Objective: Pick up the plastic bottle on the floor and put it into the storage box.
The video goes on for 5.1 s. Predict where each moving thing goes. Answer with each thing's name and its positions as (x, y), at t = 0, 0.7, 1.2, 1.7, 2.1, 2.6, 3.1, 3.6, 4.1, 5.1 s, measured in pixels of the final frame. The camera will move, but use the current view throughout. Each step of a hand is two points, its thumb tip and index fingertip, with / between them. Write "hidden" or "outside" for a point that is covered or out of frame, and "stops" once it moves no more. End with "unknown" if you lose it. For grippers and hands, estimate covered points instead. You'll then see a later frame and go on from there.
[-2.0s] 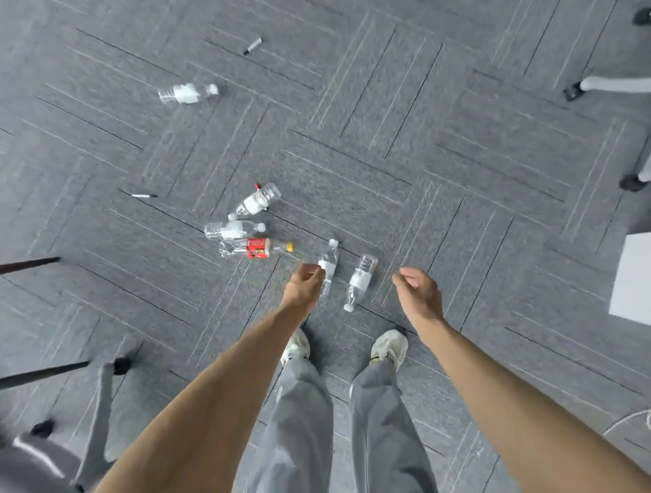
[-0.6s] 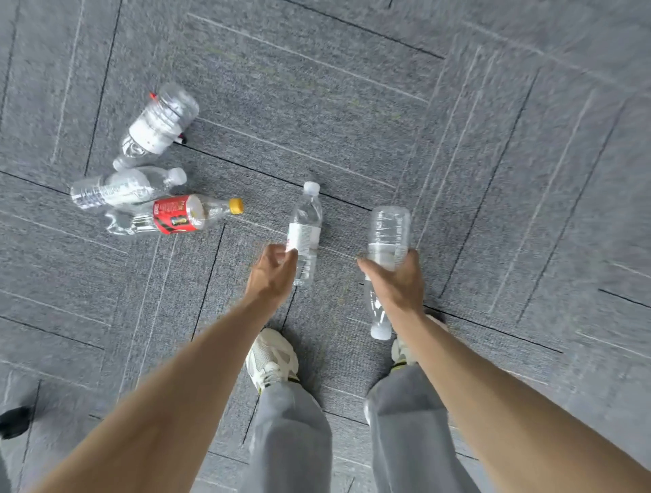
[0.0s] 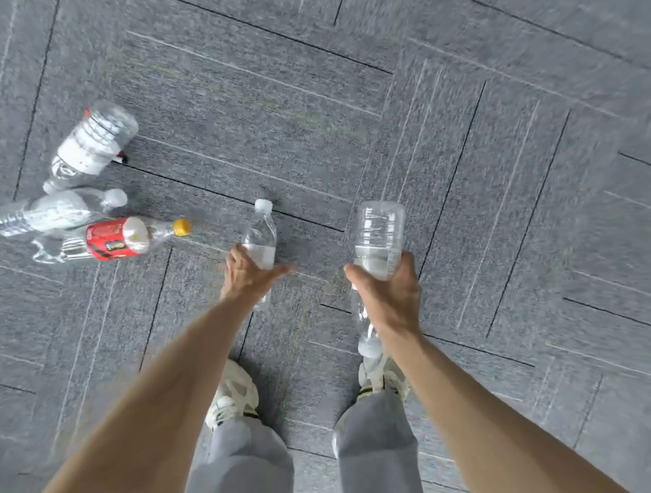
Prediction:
clear water bottle with white label: (375, 274) (472, 278) hidden hidden hidden hidden hidden outside outside outside
clear water bottle with white label: (258, 253) (296, 219) hidden hidden hidden hidden hidden hidden hidden hidden
left hand: (289, 269)/(242, 247) (368, 275)/(282, 233) unknown
right hand: (347, 268)/(376, 252) (624, 328)/outside unknown

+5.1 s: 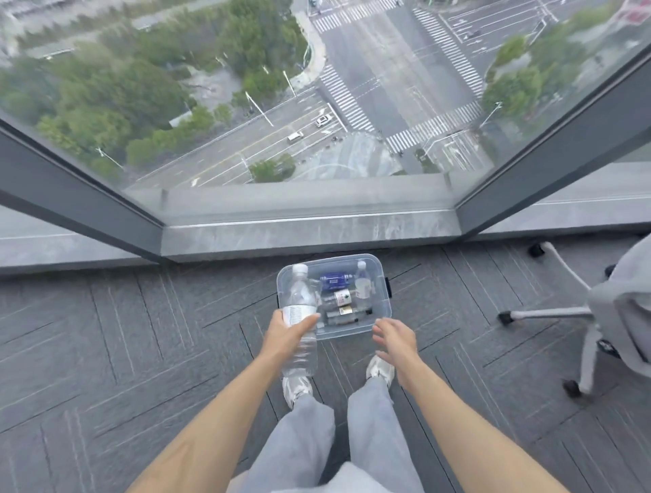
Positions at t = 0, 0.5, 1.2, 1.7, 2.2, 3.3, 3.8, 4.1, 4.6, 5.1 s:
clear water bottle with white label: (299, 319) (331, 301) (364, 300) (373, 349) hidden hidden hidden hidden hidden hidden
left hand: (319, 316)/(296, 313) (347, 307)/(325, 298) (360, 300)/(354, 297) (464, 311)/(466, 312) outside outside outside outside outside outside
right hand: (377, 323)/(377, 322) (387, 315)/(391, 312) (409, 325)/(410, 318) (527, 331)/(518, 317) outside outside outside outside outside outside

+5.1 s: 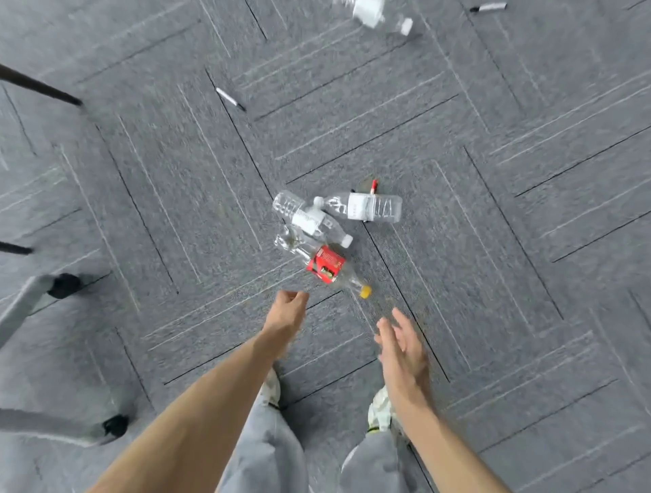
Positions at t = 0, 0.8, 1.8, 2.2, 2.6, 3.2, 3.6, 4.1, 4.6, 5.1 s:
red-label bottle with yellow cap: (324, 263) (298, 293) (219, 283) (211, 298) (77, 311) hidden hidden hidden hidden hidden
clear bottle with red-printed white label: (311, 220) (311, 220) (310, 217) (300, 235) (298, 243) hidden hidden hidden hidden hidden
left hand: (304, 294)/(302, 299) (304, 268)/(290, 285) (224, 262)/(202, 266) (218, 273)/(190, 271) (85, 247)/(53, 228) unknown
right hand: (381, 320)/(390, 306) (387, 317)/(403, 305) (295, 241)/(309, 202) (283, 256)/(301, 216) (209, 264)/(298, 189) unknown

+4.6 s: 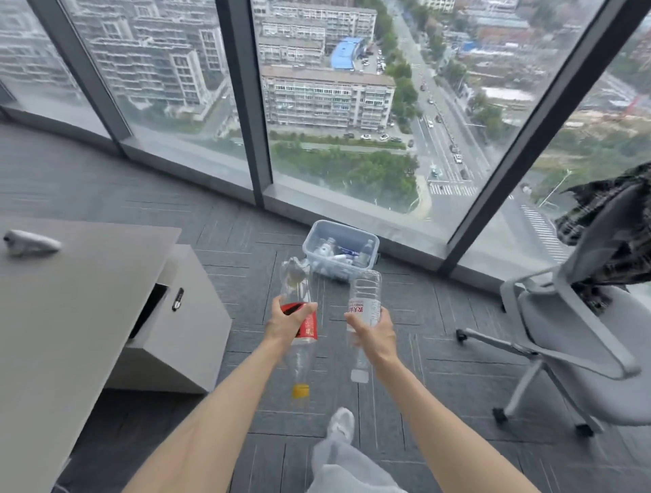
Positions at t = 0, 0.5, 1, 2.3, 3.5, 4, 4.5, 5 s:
red-label bottle with yellow cap: (299, 323) (296, 226) (319, 184) (327, 189) (340, 191) hidden hidden hidden
clear bottle with red-printed white label: (363, 322) (348, 257) (371, 228) (348, 218) (348, 218) hidden hidden hidden
left hand: (318, 303)/(289, 296) (310, 209)/(293, 215) (330, 175)/(315, 179) (339, 181)/(323, 186) (339, 194)/(337, 195) (372, 152)/(373, 155) (434, 210)/(434, 216) (587, 393)/(588, 403)
right hand: (346, 314)/(365, 308) (333, 229)/(347, 234) (360, 183)/(368, 200) (358, 190)/(358, 195) (365, 196)/(365, 200) (394, 163)/(393, 165) (439, 233)/(449, 239) (556, 456)/(568, 476)

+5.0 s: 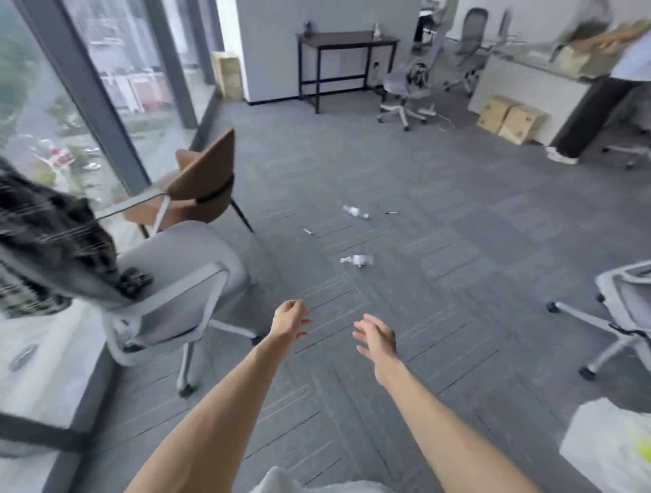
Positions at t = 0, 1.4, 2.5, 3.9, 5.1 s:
clear water bottle with white label: (357, 260) (357, 260) (357, 260) (355, 242) (361, 221)
left hand: (302, 306)/(307, 305) (317, 150)/(319, 156) (369, 176)/(368, 181) (365, 224)/(364, 229) (357, 215)/(362, 209)
right hand: (360, 326)/(361, 317) (356, 167)/(355, 166) (371, 197)/(372, 204) (364, 236)/(368, 251) (364, 216)/(373, 224)

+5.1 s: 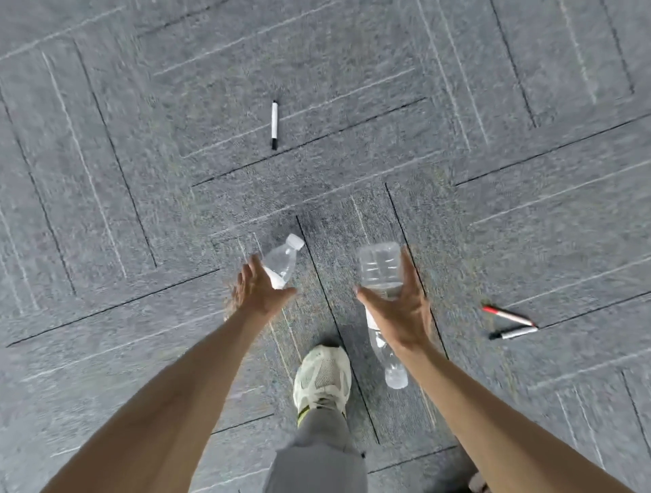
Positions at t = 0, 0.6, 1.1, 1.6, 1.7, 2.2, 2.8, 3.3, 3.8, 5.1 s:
clear water bottle with white label: (384, 310) (575, 374) hidden hidden hidden hidden hidden hidden hidden hidden
clear water bottle with white label: (267, 276) (393, 299) hidden hidden hidden hidden hidden hidden hidden hidden
left hand: (298, 289)/(254, 252) (446, 279)/(382, 241) unknown
right hand: (356, 286)/(395, 248) (555, 316)/(619, 262) unknown

